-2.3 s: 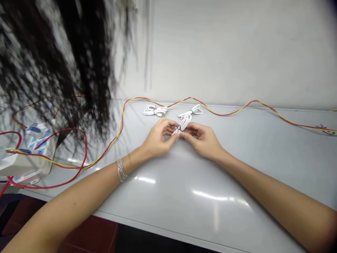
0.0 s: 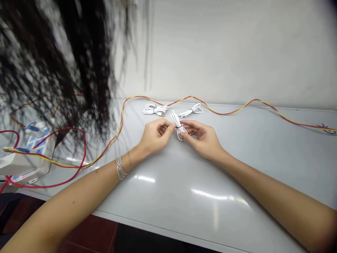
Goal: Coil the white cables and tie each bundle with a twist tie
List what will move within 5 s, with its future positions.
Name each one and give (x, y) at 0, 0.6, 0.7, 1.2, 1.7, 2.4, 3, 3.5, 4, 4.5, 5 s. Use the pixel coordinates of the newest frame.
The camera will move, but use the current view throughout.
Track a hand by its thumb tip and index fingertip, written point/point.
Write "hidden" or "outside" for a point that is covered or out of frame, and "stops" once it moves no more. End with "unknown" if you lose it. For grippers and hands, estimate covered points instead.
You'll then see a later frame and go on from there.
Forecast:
coiled white cable: (179, 126) (179, 125) (179, 125) (179, 130) (183, 130) (185, 132) (191, 123) (192, 119) (189, 120) (175, 123) (176, 129)
black twist tie: (178, 126) (178, 127) (178, 127) (178, 129) (178, 127) (181, 130) (183, 132) (173, 123) (178, 128) hidden hidden
left hand: (177, 125)/(174, 131) (177, 128)/(175, 134) (178, 128)/(176, 134) (174, 130)/(175, 131) (175, 128)/(175, 129) (177, 131)/(177, 132) (180, 139)/(184, 140) (171, 128)/(172, 128) (179, 128)/(176, 128) (180, 121)/(175, 131) (182, 131)/(180, 130)
right hand: (179, 134)/(179, 123) (180, 133)/(179, 124) (181, 133)/(180, 124) (182, 130)/(179, 123) (179, 137)/(178, 124) (182, 127)/(184, 118) (187, 121)/(199, 118) (194, 116)/(199, 113) (192, 123)/(197, 120) (179, 140)/(179, 130) (180, 137)/(178, 130)

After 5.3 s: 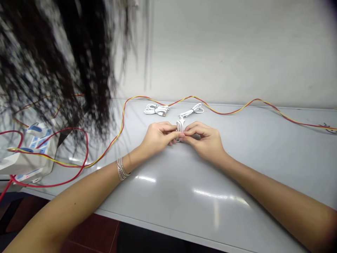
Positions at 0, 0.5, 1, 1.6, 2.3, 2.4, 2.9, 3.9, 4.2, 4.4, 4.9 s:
coiled white cable: (180, 129) (173, 123) (165, 118) (174, 123) (181, 133) (180, 133) (177, 130) (178, 126) (177, 126) (178, 128) (182, 131)
black twist tie: hidden (179, 131) (175, 130) (184, 126) (175, 124) (174, 124) (171, 122) (178, 131) (178, 132) (175, 123) (174, 125)
left hand: (183, 134)/(181, 137) (178, 122)/(177, 128) (166, 113)/(168, 122) (171, 118)/(175, 133) (178, 128)/(174, 131) (178, 127)/(174, 133) (179, 123)/(172, 130) (179, 119)/(178, 130) (176, 122)/(179, 129) (180, 123)/(176, 130) (183, 128)/(177, 135)
right hand: (180, 136)/(183, 139) (180, 132)/(185, 133) (180, 135)/(178, 133) (188, 129)/(187, 130) (186, 130)/(186, 131) (186, 130)/(187, 133) (182, 133)/(180, 131) (181, 136)/(177, 136) (181, 136)/(178, 138) (182, 136)/(178, 137) (178, 136)/(178, 139)

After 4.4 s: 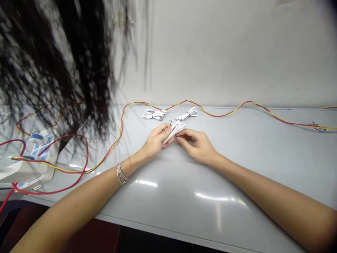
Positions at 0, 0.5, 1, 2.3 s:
left hand: (175, 127)/(172, 134) (179, 131)/(174, 138) (180, 134)/(178, 143) (176, 132)/(179, 139)
right hand: (178, 139)/(174, 140) (175, 139)/(175, 142) (176, 135)/(181, 141) (180, 138)/(176, 138)

